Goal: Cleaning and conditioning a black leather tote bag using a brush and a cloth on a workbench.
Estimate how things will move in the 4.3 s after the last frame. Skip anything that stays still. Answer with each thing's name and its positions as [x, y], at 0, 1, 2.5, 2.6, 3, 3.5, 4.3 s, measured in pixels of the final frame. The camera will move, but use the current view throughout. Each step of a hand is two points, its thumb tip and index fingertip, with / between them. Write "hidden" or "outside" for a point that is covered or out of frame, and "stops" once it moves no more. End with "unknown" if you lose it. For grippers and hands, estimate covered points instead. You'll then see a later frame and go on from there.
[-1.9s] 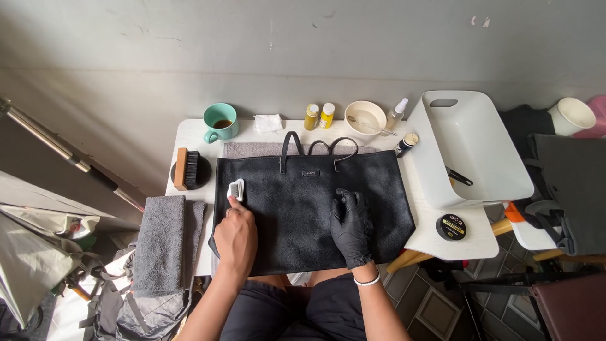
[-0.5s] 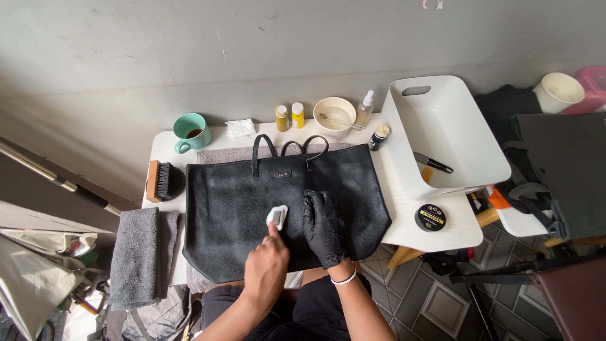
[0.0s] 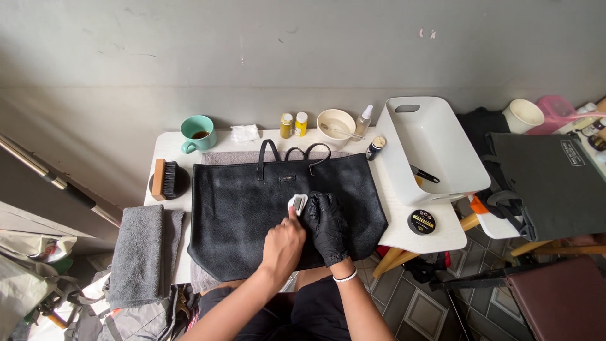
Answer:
small white-headed brush: [297, 205] [226, 193] [216, 231] [218, 218] [214, 183] [242, 186] [255, 208]
left hand: [288, 227]/[291, 211] [223, 208]/[221, 205] [208, 266]/[208, 238] [211, 246]/[212, 224] [216, 196]/[214, 196] [242, 199]/[238, 198] [244, 231]/[248, 210]
right hand: [312, 205]/[313, 194] [310, 206]/[311, 196] [307, 207]/[308, 200] stops

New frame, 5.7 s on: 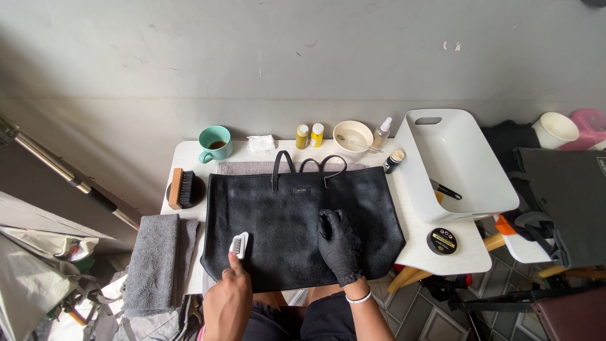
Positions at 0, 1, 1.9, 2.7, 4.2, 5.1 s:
small white-headed brush: [239, 246] [238, 187] [230, 235] [237, 221] [306, 226] [347, 225]
left hand: [232, 281]/[230, 254] [238, 199]/[232, 201] [226, 263]/[224, 243] [240, 245]/[233, 229] [302, 286]/[281, 246] [354, 286]/[345, 267]
right hand: [320, 221]/[322, 215] [322, 223]/[323, 217] [319, 223]/[319, 216] [322, 224]/[322, 216] [313, 246]/[305, 238] [343, 225]/[339, 212]

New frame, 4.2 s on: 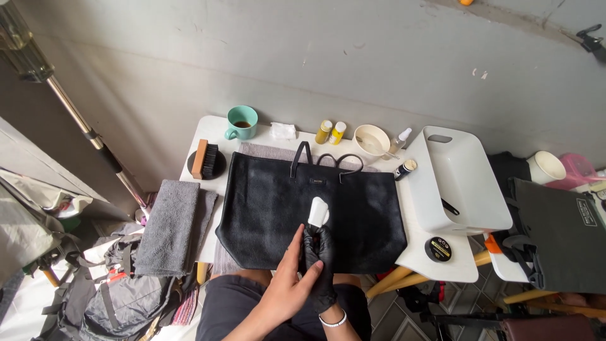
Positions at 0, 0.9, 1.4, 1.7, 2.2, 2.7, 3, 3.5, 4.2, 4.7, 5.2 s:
small white-headed brush: [318, 213] [362, 217] [335, 184] [322, 175] [286, 191] [306, 239] [341, 246] [377, 191] [374, 179] [374, 245] [377, 244]
left hand: [319, 263]/[301, 225] [365, 271]/[353, 255] [348, 259]/[353, 243] [305, 239]/[302, 218] [273, 211]/[259, 193] [276, 211]/[262, 192] [280, 213]/[265, 193] stops
right hand: [323, 233]/[315, 224] [359, 216]/[356, 204] [347, 197]/[342, 187] [327, 192]/[329, 181] [295, 204]/[295, 204] [316, 249]/[315, 246] [351, 257]/[351, 249] [377, 207]/[381, 220] [365, 199]/[375, 197] [374, 270]/[381, 269] [377, 265]/[385, 266]

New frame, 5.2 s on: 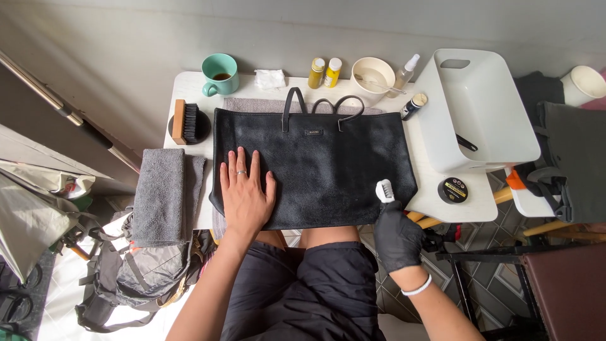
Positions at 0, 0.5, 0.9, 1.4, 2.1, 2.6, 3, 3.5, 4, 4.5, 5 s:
small white-headed brush: [385, 192] [371, 125] [371, 151] [374, 185] [363, 162] [374, 201] [367, 187] [360, 160] [359, 162] [360, 176] [360, 139]
white tissue wipe: [270, 79] [270, 79] [270, 79] [270, 79] [270, 79] [270, 79] [273, 81] hidden hidden hidden [242, 84]
left hand: [270, 174]/[256, 152] [266, 173]/[252, 152] [268, 174]/[253, 152] [271, 175]/[256, 153] [270, 175]/[255, 154] [275, 130]/[264, 124] [275, 100]/[275, 81] [262, 93]/[274, 64] [259, 97]/[265, 84] [267, 98]/[270, 90] [261, 103]/[257, 75]
right hand: [386, 214]/[395, 214] [368, 144]/[376, 137] [368, 163]/[375, 161] [373, 203]/[384, 191] [373, 172]/[378, 184] [380, 223]/[382, 224] [370, 205]/[375, 208] [359, 173]/[367, 177] [358, 178]/[365, 179] [358, 194]/[373, 182] [353, 159]/[362, 158]

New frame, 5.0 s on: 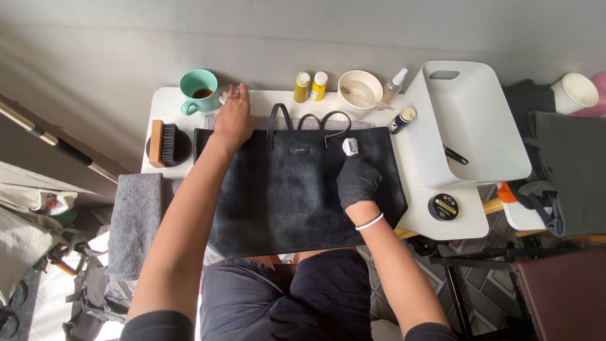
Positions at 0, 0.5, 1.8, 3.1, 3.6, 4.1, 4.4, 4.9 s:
small white-headed brush: [350, 148] [349, 151] [351, 176] [228, 151] [247, 184] [312, 205] [309, 167] [264, 171]
folded grey microfiber cloth: [136, 222] [136, 222] [244, 187] [213, 222] [214, 222] [218, 189] [219, 192] [218, 212]
white tissue wipe: [225, 96] hidden [242, 113] stops
left hand: [246, 115]/[241, 86] [258, 118]/[257, 96] [262, 197]/[255, 161] [239, 229]/[225, 197] [244, 227]/[224, 197] [242, 189]/[226, 162] [243, 193]/[232, 167] [231, 226]/[219, 197]
right hand: [344, 168]/[353, 167] [345, 173]/[351, 174] [354, 191]/[361, 190] [242, 154]/[251, 156] [256, 195]/[271, 205] [322, 220]/[328, 220] [312, 181]/[324, 186] [268, 183]/[280, 186]

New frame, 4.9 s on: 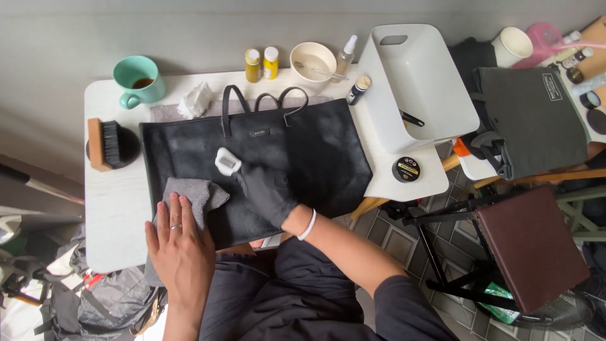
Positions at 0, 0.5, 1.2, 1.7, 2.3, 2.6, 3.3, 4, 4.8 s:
small white-headed brush: [228, 163] [312, 187] [317, 185] [328, 139] [337, 171] [316, 136] [329, 181] [283, 203] [271, 157]
folded grey microfiber cloth: [185, 213] [184, 201] [182, 203] [180, 208] stops
left hand: [201, 225]/[182, 197] [200, 208]/[182, 182] [203, 211]/[182, 185] [202, 213]/[180, 187] [205, 208]/[182, 187] stops
right hand: [235, 175]/[248, 175] [318, 202]/[326, 200] [324, 199]/[331, 204] [323, 136]/[334, 151] [342, 185]/[351, 195] [317, 144]/[326, 158] [334, 194]/[341, 203] [294, 216]/[303, 213] [274, 175]/[285, 178]

